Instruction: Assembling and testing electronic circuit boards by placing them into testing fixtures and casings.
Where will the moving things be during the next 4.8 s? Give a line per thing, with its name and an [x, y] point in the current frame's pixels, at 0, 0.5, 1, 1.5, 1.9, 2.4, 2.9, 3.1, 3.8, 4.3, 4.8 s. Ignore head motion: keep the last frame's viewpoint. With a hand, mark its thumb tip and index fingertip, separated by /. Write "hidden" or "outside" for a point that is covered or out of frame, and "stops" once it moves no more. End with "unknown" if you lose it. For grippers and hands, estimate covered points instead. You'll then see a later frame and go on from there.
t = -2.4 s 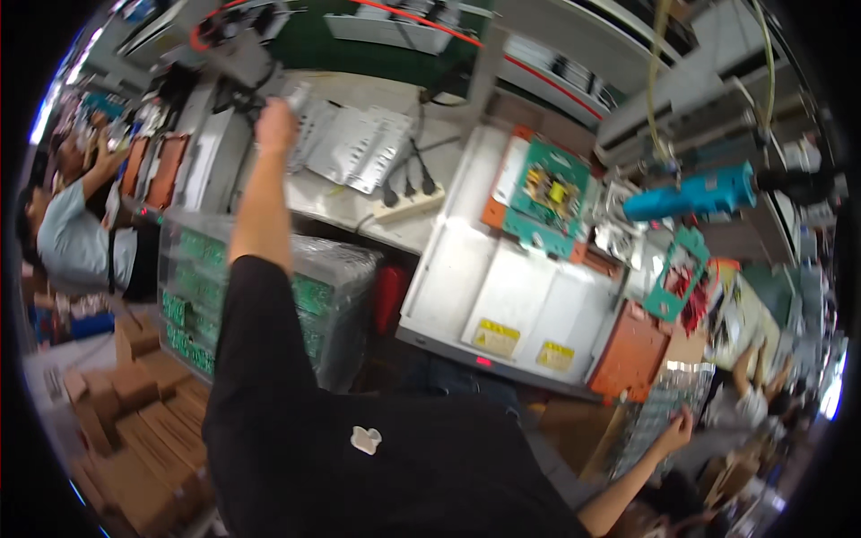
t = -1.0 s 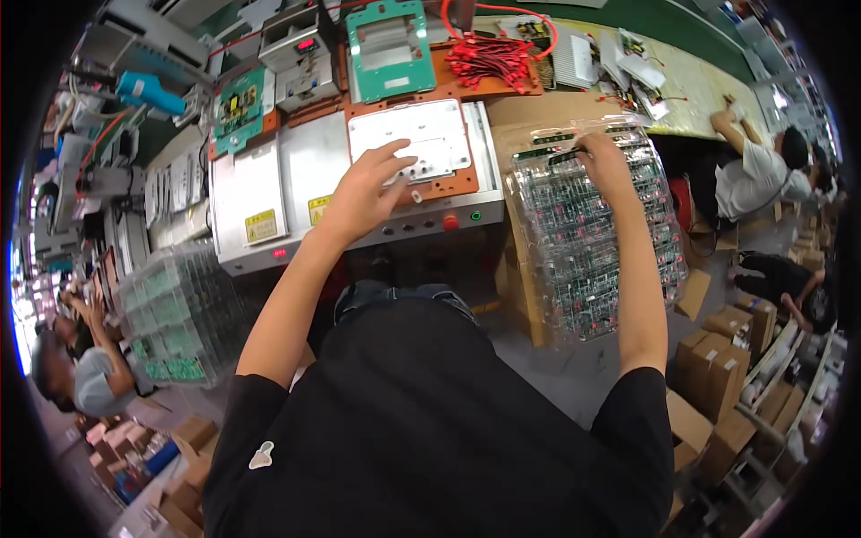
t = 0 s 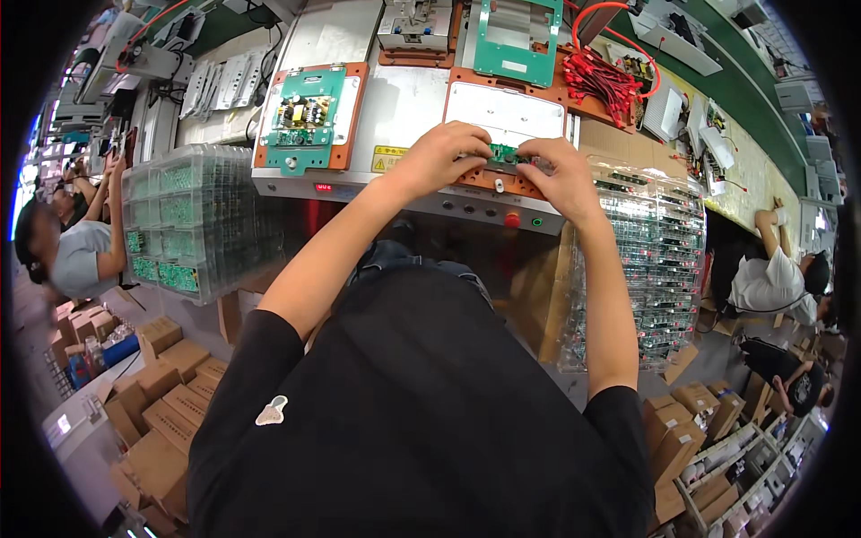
green hinged fixture lid: [518, 38] [517, 35] [512, 117] [501, 125] [522, 113] [552, 90] stops
power board with yellow transformer: hidden hidden hidden hidden [208, 251] [187, 250] [168, 249] [354, 123] [551, 93] [536, 83] [534, 73]
left hand: [482, 162]/[488, 152] [507, 204]/[497, 184] [515, 198]/[511, 182] [493, 191]/[490, 172] [502, 152]/[504, 146] [233, 275]/[215, 270] [161, 275]/[154, 260] [311, 163]/[314, 137] [523, 120]/[522, 99] [514, 127]/[512, 115] [498, 108]/[499, 97]
right hand: [524, 168]/[526, 153] [551, 50]/[554, 35] [571, 157]/[565, 147] [533, 196]/[523, 178] [585, 174]/[574, 158] [441, 192]/[428, 189] [483, 183]/[465, 171] [502, 162]/[499, 113] [552, 127]/[557, 104] [545, 132]/[549, 109] [530, 111]/[535, 93]

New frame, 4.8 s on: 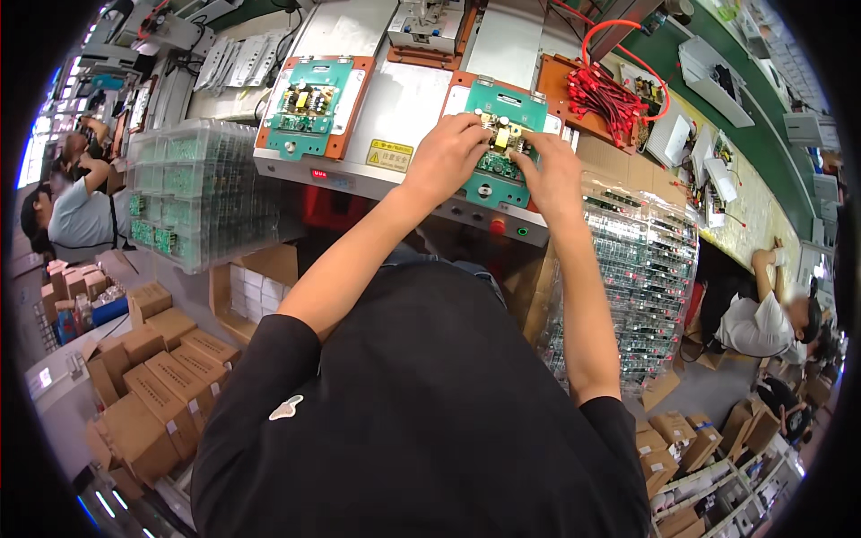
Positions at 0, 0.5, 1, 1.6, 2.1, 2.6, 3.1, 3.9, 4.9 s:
power board with yellow transformer: [503, 137] [522, 56] stops
green hinged fixture lid: [308, 105] [308, 105] [308, 105] [308, 105] [344, 100] [426, 23] [332, 33] stops
white casing with circuit boards: [309, 100] [309, 100] [309, 100] [309, 100] [309, 100] [309, 100] [315, 140] [406, 178] [472, 118]
red and black wire lead: hidden hidden hidden hidden hidden hidden hidden [585, 93] [535, 146]
left hand: [484, 148]/[486, 136] [441, 163]/[437, 139] [472, 191]/[463, 162] [323, 150]/[304, 137] [405, 164]/[403, 153] [338, 42]/[332, 18] [295, 203]/[316, 175] [356, 214]/[363, 188] [454, 186]/[433, 140]
right hand: [516, 155]/[527, 136] [562, 167]/[578, 142] [593, 205]/[596, 190] [572, 189]/[569, 174] [498, 201]/[486, 187] [428, 107]/[424, 99] [363, 129]/[370, 125] [589, 86]/[586, 89] [536, 154]/[541, 152]

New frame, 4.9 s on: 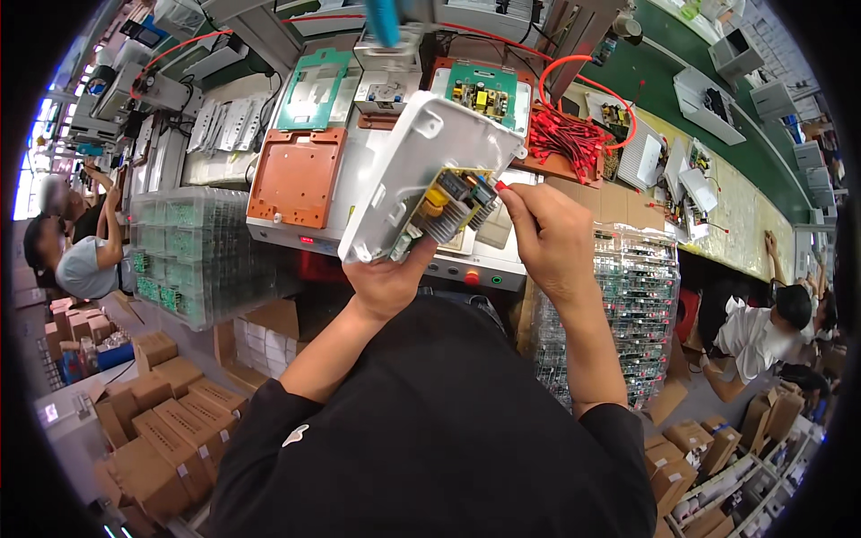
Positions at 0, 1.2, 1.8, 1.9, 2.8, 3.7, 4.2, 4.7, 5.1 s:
white casing with circuit boards: [428, 182] [618, 178] [690, 187] [690, 187] hidden hidden hidden hidden hidden
red and black wire lead: [503, 188] [648, 202] hidden hidden hidden hidden hidden hidden hidden
white plastic casing: hidden hidden hidden hidden [162, 132] [277, 190] [316, 187] [294, 198] [294, 198]
narrow green circuit board: hidden hidden hidden hidden hidden hidden hidden [276, 218] [309, 234]
left hand: [431, 237]/[406, 196] [476, 225]/[483, 199] [229, 170]/[231, 164] [207, 155]/[206, 153] [178, 151]/[171, 142] [274, 223]/[286, 196] [312, 212]/[314, 190] [329, 212]/[331, 198] [339, 231]/[342, 216]
right hand: [505, 196]/[510, 192] [632, 206]/[626, 201] [703, 218]/[701, 217] [704, 229]/[705, 225] [660, 374]/[664, 366] [627, 299]/[632, 288] [639, 239]/[639, 229] [362, 200]/[361, 192] [383, 230]/[377, 218]

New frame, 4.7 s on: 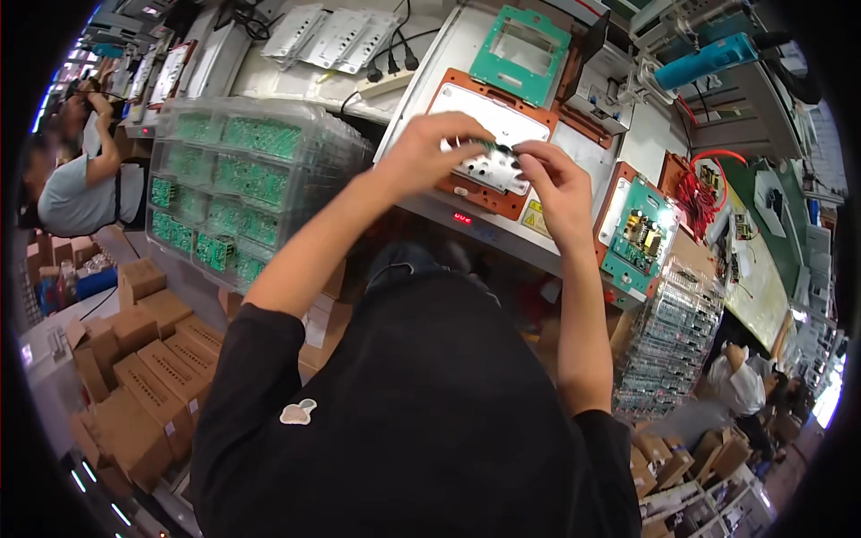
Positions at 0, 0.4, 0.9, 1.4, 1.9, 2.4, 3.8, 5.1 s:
green hinged fixture lid: [521, 55] [521, 55] [528, 63] [479, 131] [447, 128] [497, 89] stops
narrow green circuit board: [492, 147] [488, 173] [464, 159] stops
power board with yellow transformer: [213, 252] [213, 252] [213, 252] [213, 252] [213, 252] [213, 231] [465, 132] [504, 81]
left hand: [482, 156]/[489, 143] [466, 176]/[475, 163] [483, 207]/[474, 197] [462, 200]/[453, 191] [437, 155]/[439, 142] [223, 226]/[211, 219] [461, 155]/[466, 137] [350, 169]/[346, 148]
right hand: [525, 160]/[519, 150] [511, 191]/[511, 178] [554, 32]/[566, 20] [508, 206]/[499, 189] [528, 188]/[511, 168] [524, 186]/[506, 181] [498, 168]/[503, 139] [613, 299]/[620, 287]

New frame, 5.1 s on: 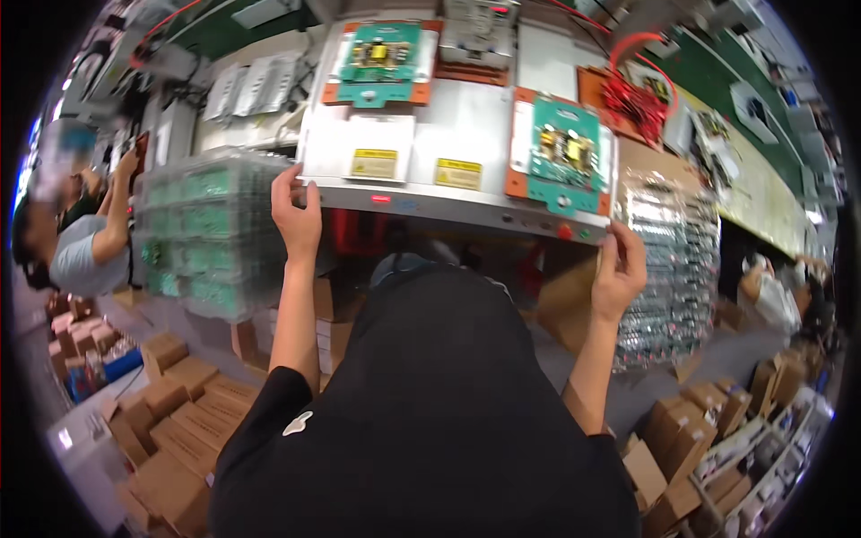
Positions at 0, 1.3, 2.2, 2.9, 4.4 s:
white plastic casing: [564, 148] [564, 148] [490, 190] [487, 186] [523, 130]
narrow green circuit board: [561, 174] [561, 174] [486, 227] [486, 224] [513, 186]
green hinged fixture lid: [564, 153] [582, 77] [554, 51] stops
power board with yellow transformer: [565, 147] [565, 147] [493, 200] [486, 192] [546, 160]
red and black wire lead: hidden hidden hidden [594, 91] [565, 154]
left hand: [320, 185]/[310, 167] [454, 233]/[440, 237] [439, 224]/[436, 192] [427, 219]/[415, 186] [509, 192]/[501, 156]
right hand: [611, 237]/[614, 222] [633, 78]/[637, 67] [507, 157]/[508, 151] [594, 87]/[596, 84] [570, 165]/[574, 153]

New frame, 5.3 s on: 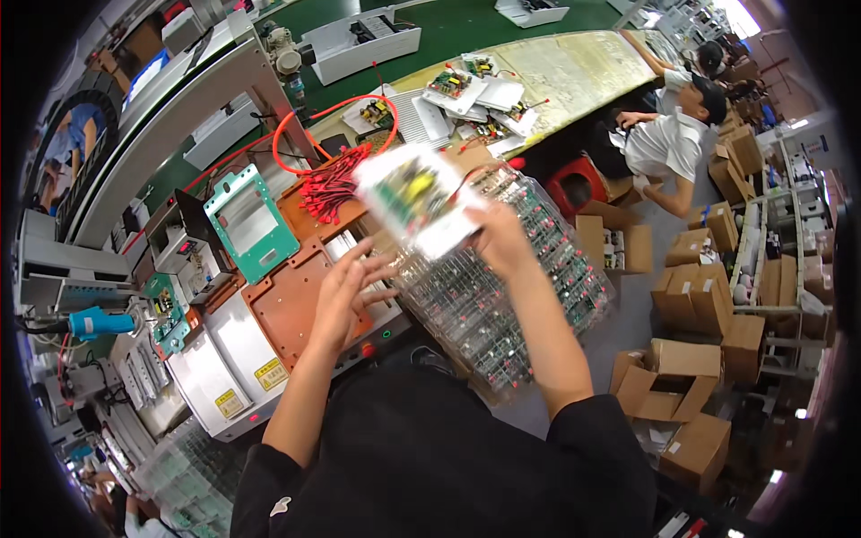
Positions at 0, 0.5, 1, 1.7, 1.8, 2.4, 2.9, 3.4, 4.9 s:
white plastic casing: hidden hidden [138, 361] [126, 343] [163, 362] [319, 220] stops
narrow green circuit board: hidden hidden hidden hidden hidden [436, 150] [444, 154] [418, 127] [351, 237]
left hand: [356, 259]/[371, 243] [358, 326]/[357, 299] [152, 351]/[144, 348] [137, 357]/[123, 354] [185, 393]/[168, 389] [343, 266]/[344, 238] [327, 264]/[326, 243] [318, 249]/[313, 229] [353, 256]/[346, 238]
right hand: [466, 210]/[456, 198] [531, 102]/[533, 102] [540, 72]/[533, 64] [618, 192]/[612, 177] [608, 190]/[602, 176] [533, 214]/[523, 203] [460, 138]/[457, 133] [454, 116]/[453, 109] [392, 215]/[379, 206]

